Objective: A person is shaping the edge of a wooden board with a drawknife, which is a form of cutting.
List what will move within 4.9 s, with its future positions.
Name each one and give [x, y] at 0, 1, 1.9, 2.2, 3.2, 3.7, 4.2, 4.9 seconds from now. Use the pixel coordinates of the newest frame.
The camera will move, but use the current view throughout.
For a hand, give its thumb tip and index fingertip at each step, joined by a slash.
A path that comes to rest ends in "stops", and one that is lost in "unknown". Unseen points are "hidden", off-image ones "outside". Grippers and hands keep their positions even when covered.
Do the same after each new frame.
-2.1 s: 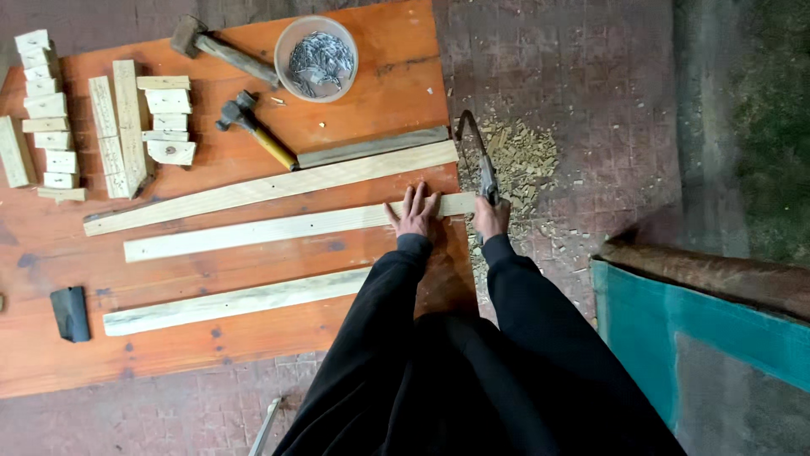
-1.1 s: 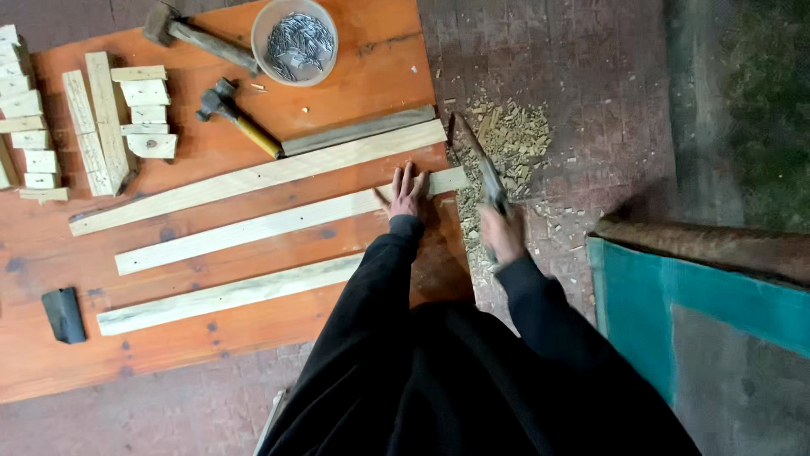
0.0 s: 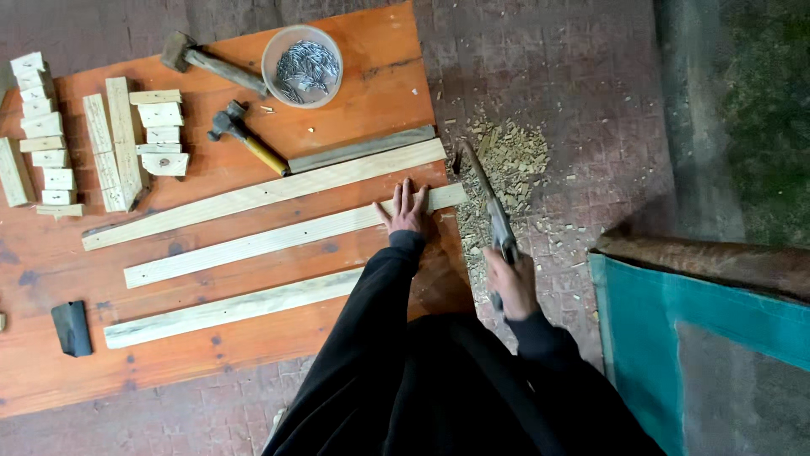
metal hacksaw: [494, 206] [488, 185] [517, 220] [478, 176] [513, 206] [481, 157] [494, 159] [485, 155]
right hand: [485, 246]/[494, 270] [483, 220]/[485, 238] [510, 262]/[518, 298] [479, 217]/[481, 231] [505, 247]/[505, 265] [471, 183]/[474, 197] [482, 185]/[488, 201] [474, 187]/[480, 201]

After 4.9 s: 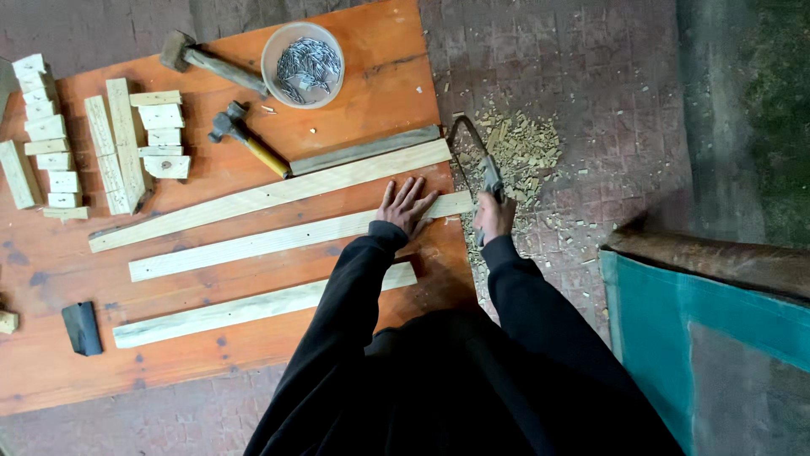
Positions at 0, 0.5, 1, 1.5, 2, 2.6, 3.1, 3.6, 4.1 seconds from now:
metal hacksaw: [487, 161] [511, 228] [485, 194] [480, 178] [504, 248] [474, 170] [501, 242] [475, 172] [499, 170]
right hand: [475, 194]/[481, 209] [502, 270]/[505, 298] [477, 234]/[481, 252] [474, 224]/[474, 234] [495, 306]/[501, 335] [472, 218]/[481, 234] [494, 302]/[498, 329] [468, 208]/[472, 219] [490, 194]/[493, 208]

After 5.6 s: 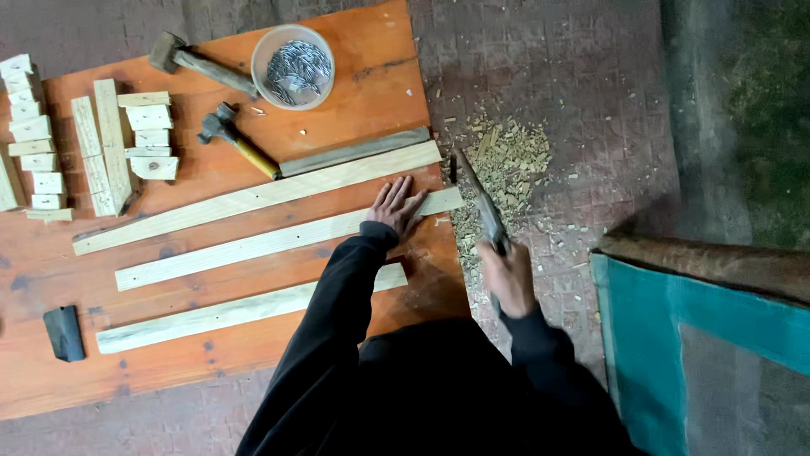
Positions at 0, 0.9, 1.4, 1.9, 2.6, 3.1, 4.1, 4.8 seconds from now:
metal hacksaw: [485, 203] [464, 165] [490, 209] [461, 163] [481, 162] [496, 213] [497, 220] [493, 236]
right hand: [480, 248]/[487, 268] [460, 189]/[461, 200] [489, 254]/[492, 275] [456, 190]/[461, 202] [472, 187]/[476, 200] [489, 260]/[492, 280] [488, 265]/[492, 285] [486, 293]/[489, 320]

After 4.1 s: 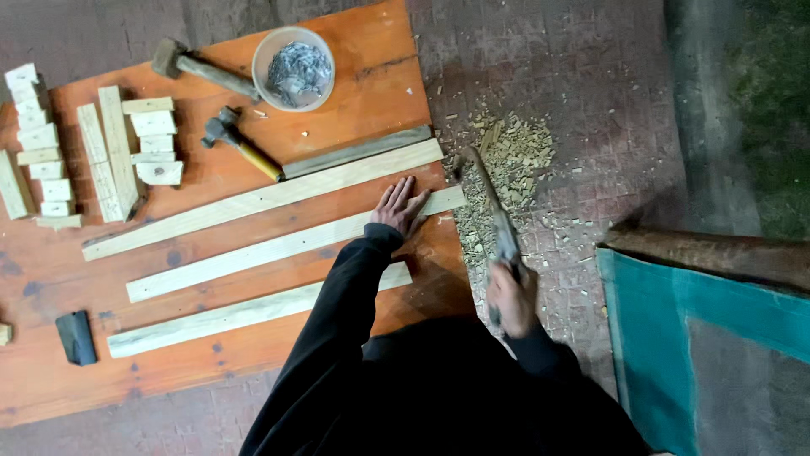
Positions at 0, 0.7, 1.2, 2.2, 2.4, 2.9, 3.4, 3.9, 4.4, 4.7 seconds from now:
metal hacksaw: [499, 217] [495, 232] [469, 170] [489, 215] [487, 199] [489, 210] [469, 166] [485, 163] [484, 174] [482, 177]
right hand: [491, 262]/[495, 282] [490, 290]/[493, 316] [462, 210]/[468, 225] [485, 269]/[492, 293] [482, 242]/[490, 257] [486, 262]/[493, 283] [466, 200]/[471, 214] [481, 174]/[489, 185] [493, 175]/[502, 187] [492, 172]/[504, 180]

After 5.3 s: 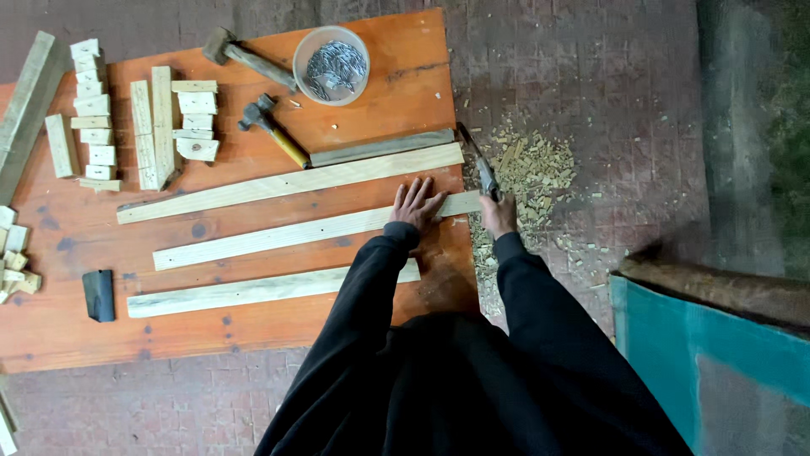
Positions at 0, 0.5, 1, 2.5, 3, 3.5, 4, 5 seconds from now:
metal hacksaw: [482, 165] [492, 169] [506, 181] [500, 227] [498, 207] [494, 208] [503, 246] [500, 225]
right hand: [480, 199]/[490, 205] [485, 195]/[489, 208] [504, 193]/[515, 207] [492, 270]/[497, 292] [487, 243]/[491, 261] [483, 249]/[487, 265] [494, 302]/[498, 326] [488, 276]/[495, 293]

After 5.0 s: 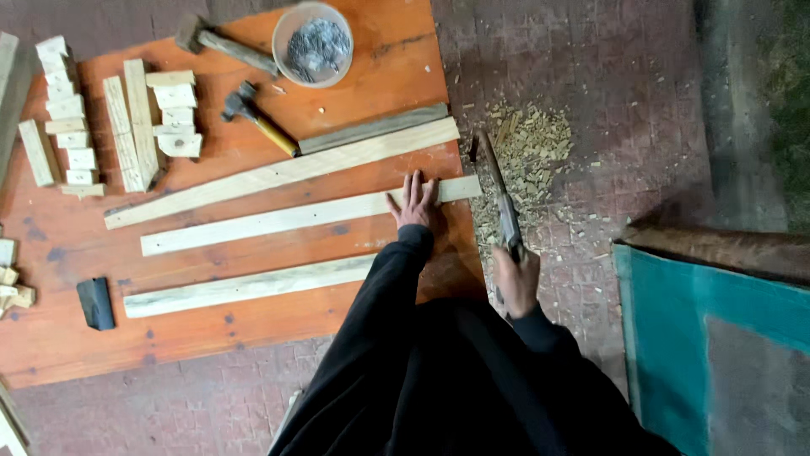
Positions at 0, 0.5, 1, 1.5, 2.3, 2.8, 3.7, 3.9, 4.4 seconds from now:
metal hacksaw: [502, 198] [490, 150] [510, 201] [488, 154] [502, 169] [509, 206] [507, 204] [508, 197] [508, 155]
right hand: [494, 251]/[502, 269] [482, 190]/[492, 198] [500, 254]/[505, 272] [482, 192]/[488, 205] [493, 214]/[497, 225] [501, 255]/[508, 275] [502, 241]/[505, 267] [505, 232]/[504, 256] [501, 181]/[508, 195]

